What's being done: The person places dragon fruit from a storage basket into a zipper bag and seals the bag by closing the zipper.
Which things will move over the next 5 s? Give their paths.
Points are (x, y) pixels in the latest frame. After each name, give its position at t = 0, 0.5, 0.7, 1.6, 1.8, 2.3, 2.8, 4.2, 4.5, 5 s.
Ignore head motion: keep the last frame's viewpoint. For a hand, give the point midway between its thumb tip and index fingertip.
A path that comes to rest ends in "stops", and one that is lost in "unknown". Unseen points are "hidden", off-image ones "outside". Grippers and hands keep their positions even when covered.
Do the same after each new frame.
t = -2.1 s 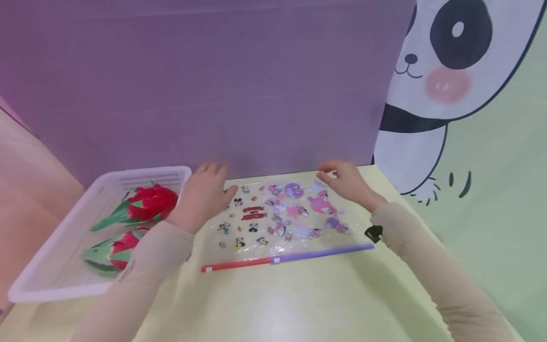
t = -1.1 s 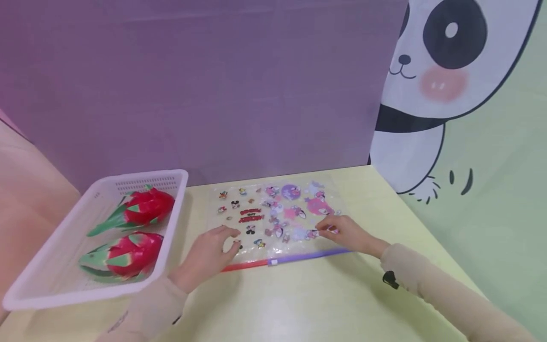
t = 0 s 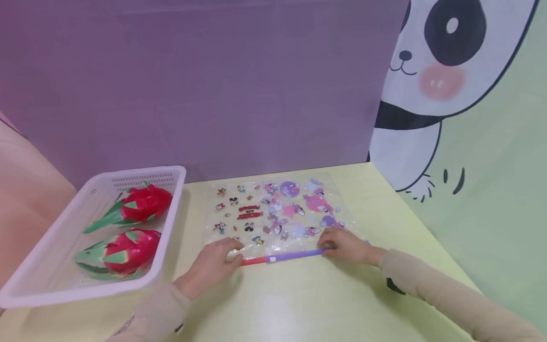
clear zipper bag with purple zip: (303, 216) (303, 215) (303, 214) (297, 212) (296, 209) (288, 205) (282, 194) (282, 205) (284, 208) (291, 205)
left hand: (245, 251) (246, 254) (248, 255) (263, 238) (276, 230) (271, 212) (245, 202) (256, 210) (254, 220) (223, 249)
right hand: (320, 252) (320, 249) (320, 248) (303, 230) (292, 229) (279, 217) (307, 181) (297, 189) (297, 191) (301, 186)

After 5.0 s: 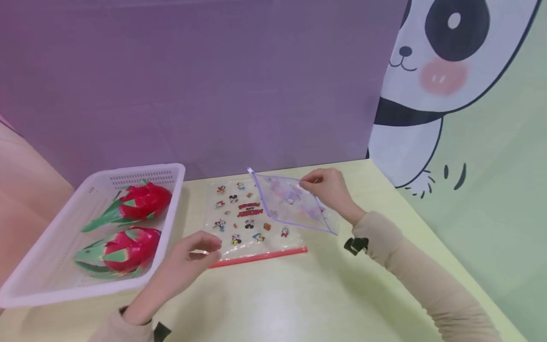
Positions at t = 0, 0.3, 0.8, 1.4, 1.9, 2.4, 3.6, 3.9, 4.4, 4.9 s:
red dragon fruit with green leaves: (124, 251) (124, 251) (124, 251) (126, 250) (127, 249) (130, 247) (125, 243) (122, 241) (119, 225) (143, 215)
left hand: (224, 246) (196, 256) (134, 230) (134, 248) (135, 250) (139, 247) (133, 244) (128, 241) (122, 219) (150, 210)
right hand: (302, 183) (301, 186) (301, 186) (299, 187) (299, 187) (299, 186) (298, 184) (298, 184) (294, 184) (289, 184)

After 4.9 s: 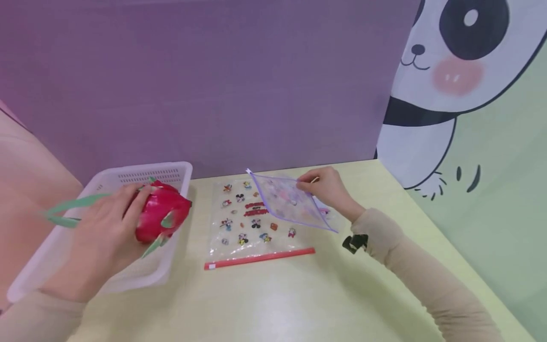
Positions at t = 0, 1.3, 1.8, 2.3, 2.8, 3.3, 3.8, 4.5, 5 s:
clear zipper bag with purple zip: (291, 200) (304, 209) (305, 215) (306, 210) (307, 206) (310, 214) (307, 208) (292, 207) (293, 213)
red dragon fruit with green leaves: (152, 213) (265, 218) (266, 208) (271, 218) (266, 211) (262, 203) (281, 222) (285, 225) (285, 228)
left hand: (158, 208) (267, 218) (271, 207) (275, 219) (273, 208) (268, 201) (288, 220) (295, 226) (286, 221)
right hand: (298, 184) (290, 190) (288, 192) (283, 187) (281, 181) (286, 179) (282, 178) (276, 184) (288, 179)

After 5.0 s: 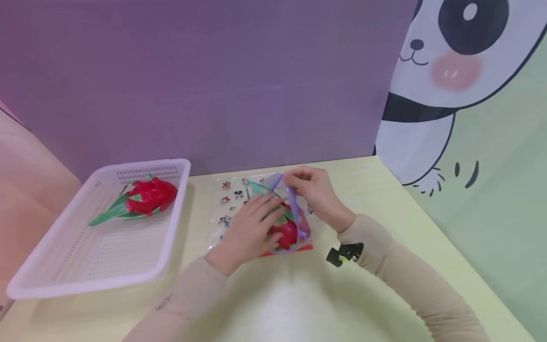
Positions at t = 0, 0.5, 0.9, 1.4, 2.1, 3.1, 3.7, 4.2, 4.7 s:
clear zipper bag with purple zip: (291, 209) (287, 213) (290, 212) (292, 212) (300, 211) (298, 207) (296, 209) (304, 210) (317, 206)
red dragon fruit with green leaves: (282, 224) (281, 223) (287, 220) (289, 221) (297, 220) (296, 215) (296, 217) (304, 218) (317, 212)
left hand: (283, 218) (252, 207) (262, 217) (260, 197) (270, 196) (265, 191) (267, 189) (276, 190) (284, 182)
right hand: (285, 176) (289, 177) (294, 178) (294, 179) (306, 177) (314, 175) (303, 179) (309, 177) (324, 175)

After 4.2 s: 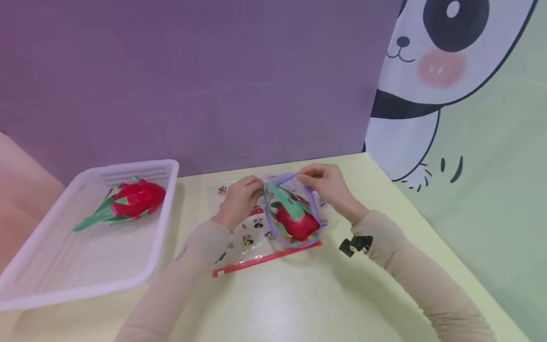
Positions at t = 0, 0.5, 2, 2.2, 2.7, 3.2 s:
clear zipper bag with purple zip: (294, 209) (307, 204) (297, 207) (297, 204) (290, 203) (286, 179)
red dragon fruit with green leaves: (295, 217) (307, 210) (300, 211) (298, 210) (294, 208) (293, 190)
left hand: (266, 190) (274, 181) (264, 183) (263, 183) (259, 185) (249, 150)
right hand: (299, 176) (314, 173) (324, 231) (325, 226) (324, 208) (332, 151)

